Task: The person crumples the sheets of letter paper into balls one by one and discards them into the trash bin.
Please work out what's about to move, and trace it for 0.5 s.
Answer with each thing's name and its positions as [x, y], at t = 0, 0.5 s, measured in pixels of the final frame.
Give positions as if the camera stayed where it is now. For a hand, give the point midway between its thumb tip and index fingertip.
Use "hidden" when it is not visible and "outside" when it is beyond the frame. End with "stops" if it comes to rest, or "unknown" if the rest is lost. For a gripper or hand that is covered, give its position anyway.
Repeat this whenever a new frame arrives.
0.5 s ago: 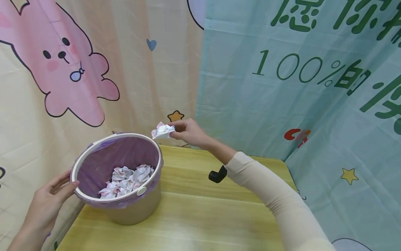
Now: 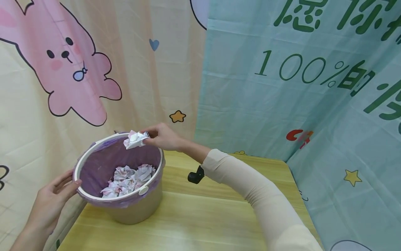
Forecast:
crumpled white and pink paper ball: [135, 139] [125, 164]
right hand: [139, 139] [123, 143]

